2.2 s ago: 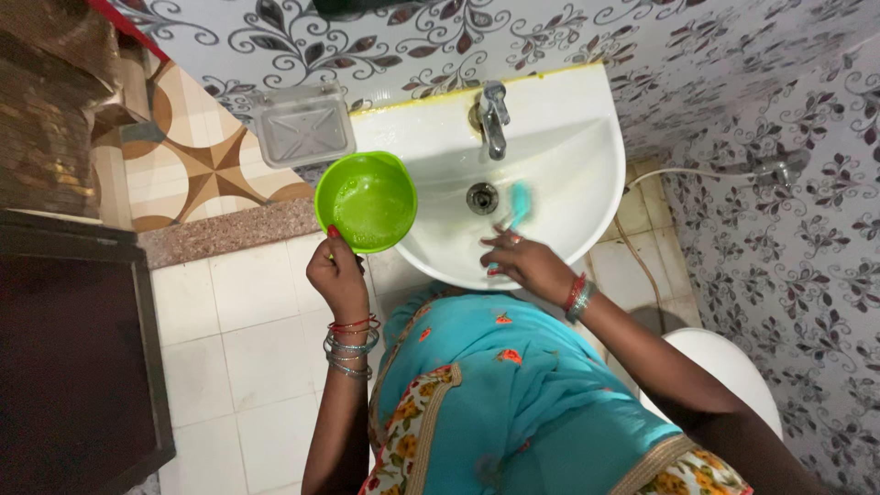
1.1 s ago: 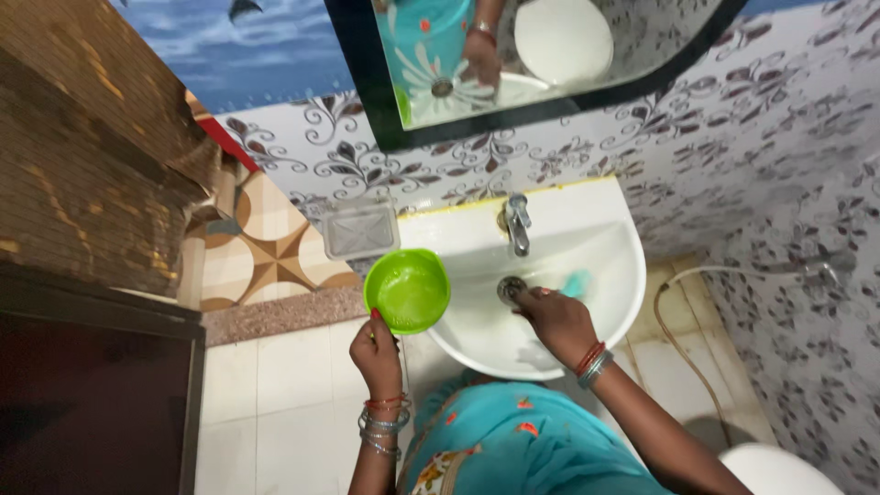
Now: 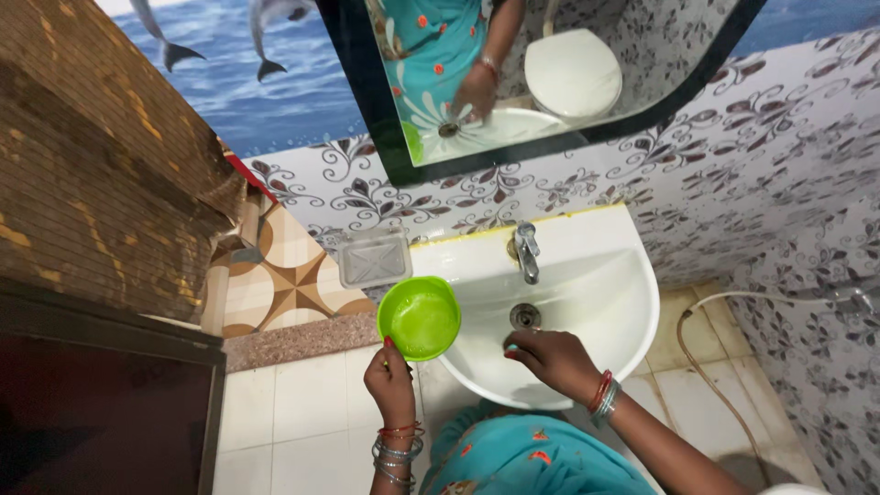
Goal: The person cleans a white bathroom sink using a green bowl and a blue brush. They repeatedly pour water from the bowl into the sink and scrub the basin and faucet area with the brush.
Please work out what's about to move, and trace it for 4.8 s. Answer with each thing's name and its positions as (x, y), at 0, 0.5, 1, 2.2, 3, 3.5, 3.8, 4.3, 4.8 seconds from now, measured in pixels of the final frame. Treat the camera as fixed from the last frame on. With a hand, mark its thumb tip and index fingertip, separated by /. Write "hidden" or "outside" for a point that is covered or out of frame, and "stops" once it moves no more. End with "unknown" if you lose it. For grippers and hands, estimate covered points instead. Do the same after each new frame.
blue scrub brush: (513, 348) (499, 350) (496, 326) (531, 316) (580, 310) (535, 353) (589, 323) (568, 345) (582, 307)
right hand: (514, 356)/(514, 349) (518, 344)/(503, 338) (521, 324)/(506, 320) (540, 326)/(531, 319) (582, 316)/(579, 317) (565, 363)/(550, 358) (605, 326)/(596, 329) (612, 313)/(597, 319) (583, 335)/(585, 331)

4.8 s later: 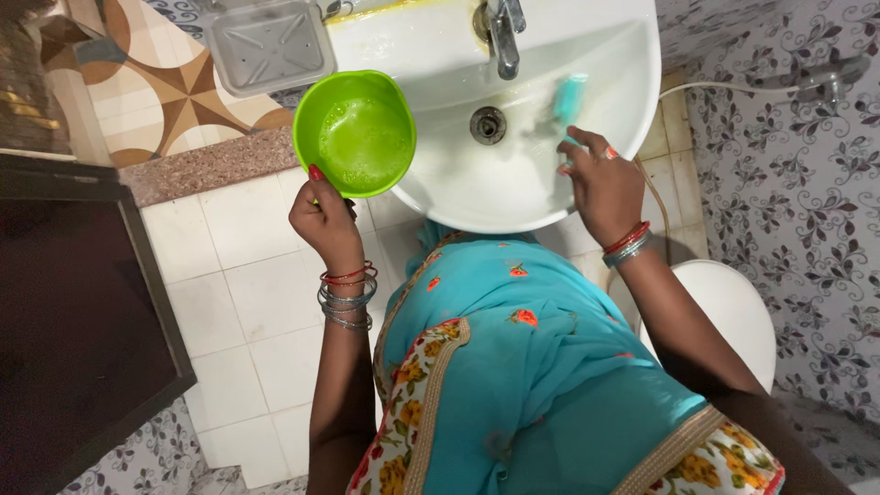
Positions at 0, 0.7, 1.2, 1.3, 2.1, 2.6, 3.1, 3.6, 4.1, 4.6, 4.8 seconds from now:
blue scrub brush: (567, 121) (501, 162) (472, 159) (534, 129) (561, 121) (507, 139) (512, 131) (504, 144) (503, 119) (467, 132) (549, 108)
right hand: (563, 159)/(565, 152) (544, 155)/(532, 149) (516, 167)/(504, 155) (511, 186)/(505, 169) (567, 147)/(564, 136) (533, 143)/(531, 137) (542, 137)/(538, 132) (532, 138)/(529, 141) (552, 129)/(528, 112) (512, 153)/(504, 134) (575, 129)/(585, 123)

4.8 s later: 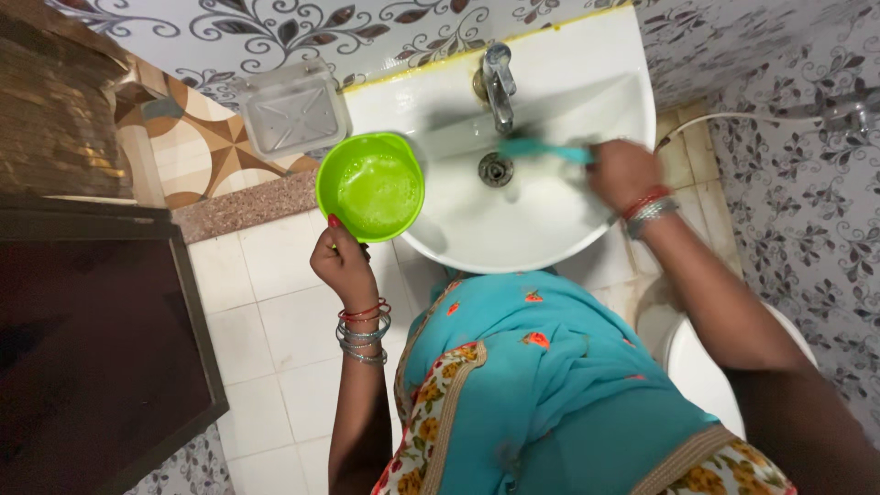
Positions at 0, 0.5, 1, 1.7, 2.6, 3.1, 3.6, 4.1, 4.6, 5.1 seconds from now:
green plastic bowl: (371, 187) (369, 188) (376, 192) (378, 215) (360, 198) (375, 187) stops
blue scrub brush: (558, 151) (485, 231) (467, 227) (463, 215) (465, 226) (509, 200) (472, 229) (488, 202) (552, 221) (592, 152)
left hand: (334, 222)/(355, 250) (332, 226)/(352, 251) (335, 226)/(358, 253) (343, 211)/(348, 239) (311, 217)/(333, 246) (331, 210)/(359, 236) (338, 216)/(358, 247) stops
right hand: (584, 170)/(593, 164) (527, 249)/(525, 222) (508, 242)/(509, 237) (502, 226)/(498, 216) (505, 245)/(498, 229) (527, 231)/(527, 220) (515, 250)/(509, 230) (517, 225)/(522, 219) (585, 235)/(593, 231) (608, 187)/(607, 174)

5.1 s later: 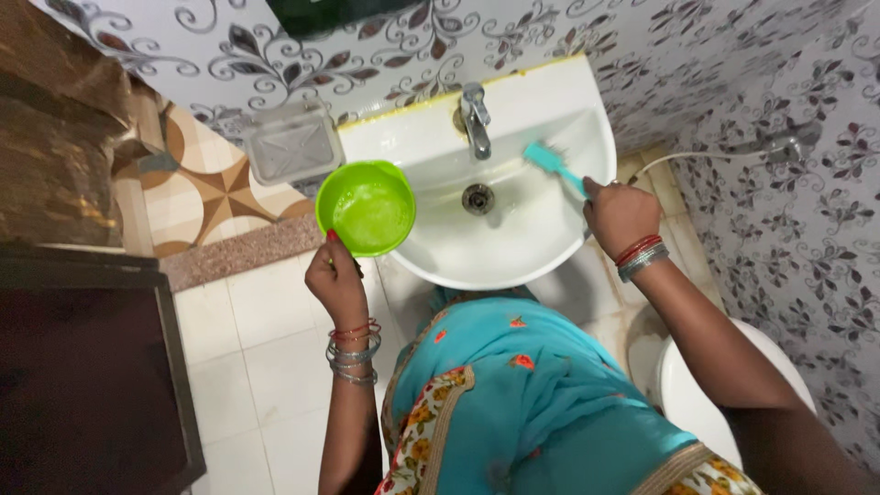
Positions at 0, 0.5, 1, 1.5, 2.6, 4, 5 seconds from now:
green plastic bowl: (366, 208) (357, 209) (352, 210) (348, 216) (347, 218) (341, 215) (339, 216)
blue scrub brush: (567, 175) (580, 168) (606, 113) (584, 115) (518, 139) (397, 186) (436, 202)
left hand: (332, 236)/(352, 266) (322, 237)/(348, 262) (323, 244)/(345, 262) (320, 251)/(345, 268) (322, 256)/(340, 257) stops
right hand: (584, 206)/(583, 195) (606, 206)/(605, 184) (610, 149)/(614, 149) (584, 143)/(584, 145) (550, 166)/(545, 153) (433, 220)/(415, 199) (483, 213)/(469, 206)

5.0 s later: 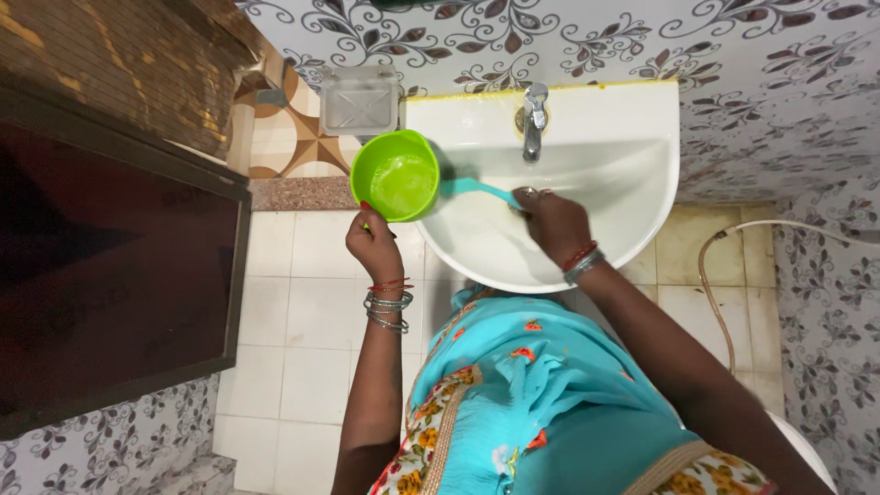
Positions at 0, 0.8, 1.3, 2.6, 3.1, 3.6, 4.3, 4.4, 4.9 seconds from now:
green plastic bowl: (395, 176) (401, 175) (403, 172) (405, 200) (405, 201) (399, 192) stops
blue scrub brush: (488, 190) (563, 249) (548, 235) (528, 251) (512, 273) (482, 250) (499, 267) (502, 254) (580, 251)
left hand: (371, 211)/(385, 227) (373, 204)/(391, 225) (376, 201)/(392, 221) (381, 226)/(382, 220) (377, 224)/(394, 239) (372, 217)/(392, 230) stops
right hand: (529, 211)/(519, 201) (580, 263)/(595, 262) (563, 254)/(575, 258) (511, 292)/(496, 278) (480, 293)/(489, 279) (486, 258)/(484, 253) (484, 276)/(482, 266) (482, 258)/(489, 252) (496, 261)/(501, 254)

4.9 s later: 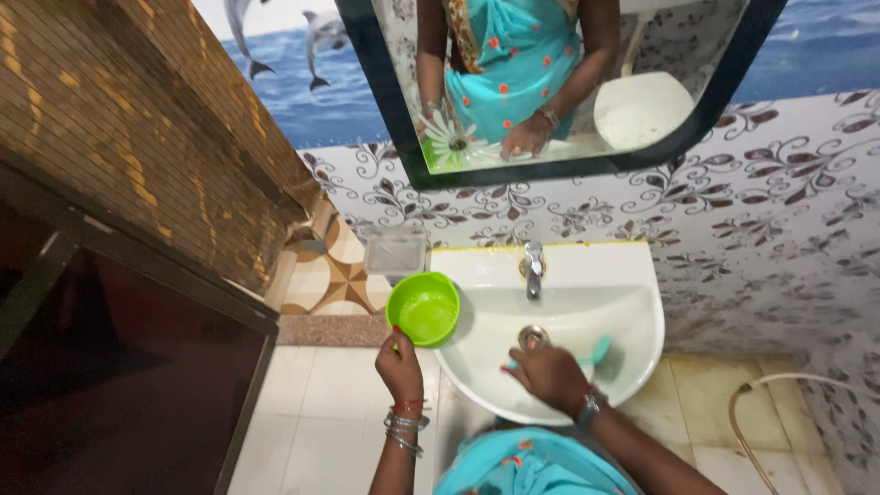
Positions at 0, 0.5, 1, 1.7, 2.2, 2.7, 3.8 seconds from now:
blue scrub brush: (583, 360) (502, 364) (493, 347) (474, 338) (518, 347) (484, 356) (491, 356)
right hand: (509, 369)/(513, 364) (505, 365)/(498, 364) (512, 359)/(501, 352) (487, 344)/(480, 331) (484, 365)/(490, 356) (478, 360)/(478, 349) (494, 350)/(490, 345)

